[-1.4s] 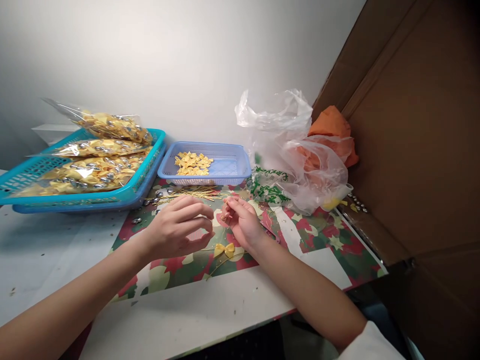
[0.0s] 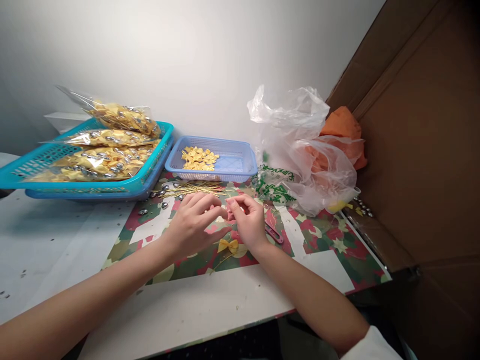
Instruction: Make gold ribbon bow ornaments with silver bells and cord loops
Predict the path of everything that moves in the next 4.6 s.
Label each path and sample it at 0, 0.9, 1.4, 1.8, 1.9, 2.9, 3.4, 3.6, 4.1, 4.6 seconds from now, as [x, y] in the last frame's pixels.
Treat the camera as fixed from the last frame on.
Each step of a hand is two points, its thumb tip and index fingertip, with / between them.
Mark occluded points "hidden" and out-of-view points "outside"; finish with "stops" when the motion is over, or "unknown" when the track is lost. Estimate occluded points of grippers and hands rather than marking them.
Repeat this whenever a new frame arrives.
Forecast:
thin gold cord: [227, 211] [229, 205] [233, 212] [158, 228] [187, 214] [140, 186] [114, 172] [120, 177] [135, 176] [187, 177]
left hand: [230, 221]/[223, 219] [225, 226]/[221, 233] [196, 263]/[194, 272] unknown
right hand: [230, 199]/[226, 205] [236, 193]/[234, 199] [247, 185]/[246, 192] [247, 184]/[247, 190] [247, 184]/[247, 191] [172, 196]/[171, 194] [117, 188]/[138, 181] [115, 203]/[141, 183] [144, 187]/[148, 191] [201, 175]/[200, 184]

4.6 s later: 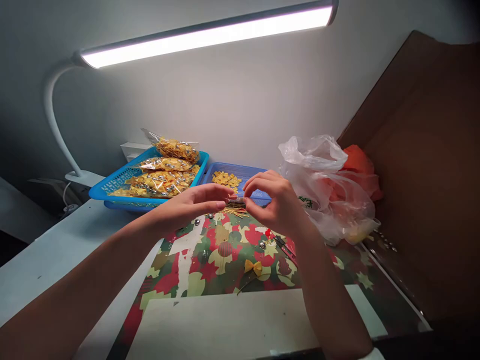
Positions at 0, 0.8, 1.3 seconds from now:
thin gold cord: [237, 200] [241, 201] [286, 189]
left hand: [230, 204]/[234, 197] [221, 228]/[203, 237] [213, 233]/[200, 243]
right hand: [248, 199]/[249, 206] [273, 170]/[277, 172] [375, 147]/[375, 148]

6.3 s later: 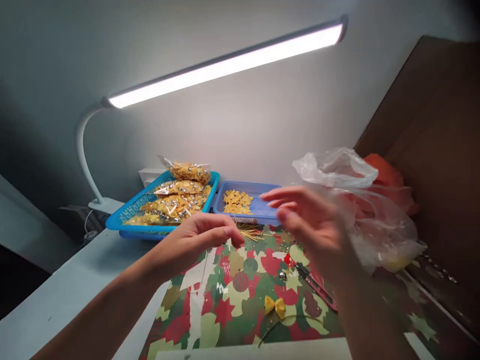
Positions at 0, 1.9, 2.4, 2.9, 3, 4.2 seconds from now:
thin gold cord: [251, 222] [256, 273] [248, 263] [237, 252] [223, 225] [223, 230]
left hand: [237, 229]/[242, 248] [231, 288]/[222, 290] unknown
right hand: [272, 213]/[256, 202] [278, 307]/[284, 283] unknown

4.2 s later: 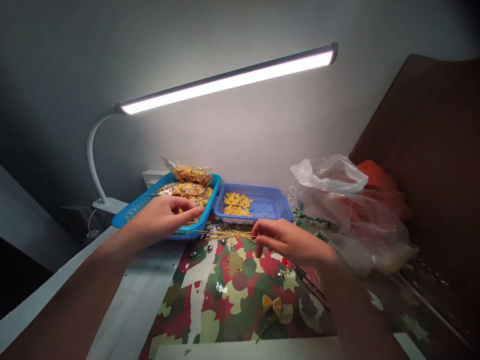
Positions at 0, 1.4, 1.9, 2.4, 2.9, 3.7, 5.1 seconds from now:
thin gold cord: [225, 230] [274, 218] [242, 226] [235, 226] [242, 236] [239, 241] [233, 236]
left hand: [206, 216]/[192, 226] [235, 259]/[224, 276] [198, 217]/[178, 243] unknown
right hand: [257, 239]/[255, 244] [319, 183]/[316, 184] [281, 209]/[279, 214] [243, 257]/[234, 219] [245, 246]/[245, 248] [238, 248]/[240, 259] [243, 227]/[238, 256]

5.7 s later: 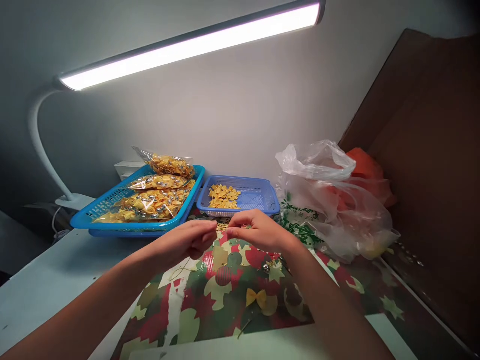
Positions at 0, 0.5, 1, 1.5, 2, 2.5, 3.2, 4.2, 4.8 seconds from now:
thin gold cord: [220, 234] [226, 230] [229, 238] [224, 231] [220, 232] [213, 235] [222, 228] stops
left hand: [221, 222]/[203, 240] [229, 229]/[227, 239] [233, 241]/[232, 255] [228, 233]/[227, 249] [219, 225]/[212, 240] [211, 226]/[207, 248] [219, 223]/[215, 241] [213, 225]/[210, 241] [217, 227]/[214, 246]
right hand: [224, 234]/[229, 242] [225, 235]/[233, 248] [228, 236]/[239, 249] [224, 232]/[231, 238] [217, 236]/[226, 236] [217, 240]/[223, 244] [225, 230]/[230, 235] [219, 231]/[227, 236] [217, 230]/[228, 232]

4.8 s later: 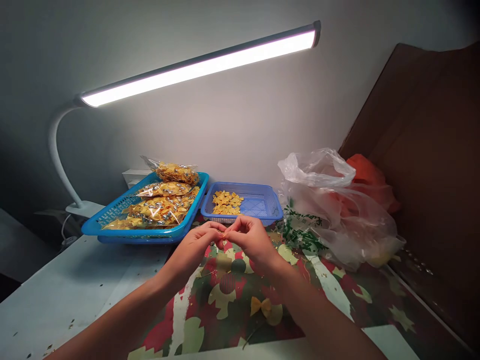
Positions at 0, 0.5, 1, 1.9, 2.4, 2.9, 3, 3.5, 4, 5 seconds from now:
thin gold cord: [224, 235] [223, 235] [224, 236] [225, 237] [223, 239] [222, 239] [220, 239] [223, 237] [235, 236] [227, 233]
left hand: [222, 234]/[219, 252] [222, 232]/[217, 246] [224, 236]/[219, 245] [221, 238]/[216, 250] [221, 239]/[213, 249] [220, 235]/[210, 248] [220, 235]/[212, 245] [224, 231]/[217, 242] [230, 243]/[227, 249] [223, 235]/[214, 246]
right hand: [222, 236]/[233, 238] [225, 238]/[228, 233] [223, 240]/[229, 235] [233, 237]/[227, 239] [230, 238]/[224, 242] [224, 240]/[225, 243] [221, 240]/[223, 243] [225, 237]/[227, 244] [242, 233]/[244, 237] [238, 231]/[233, 236]

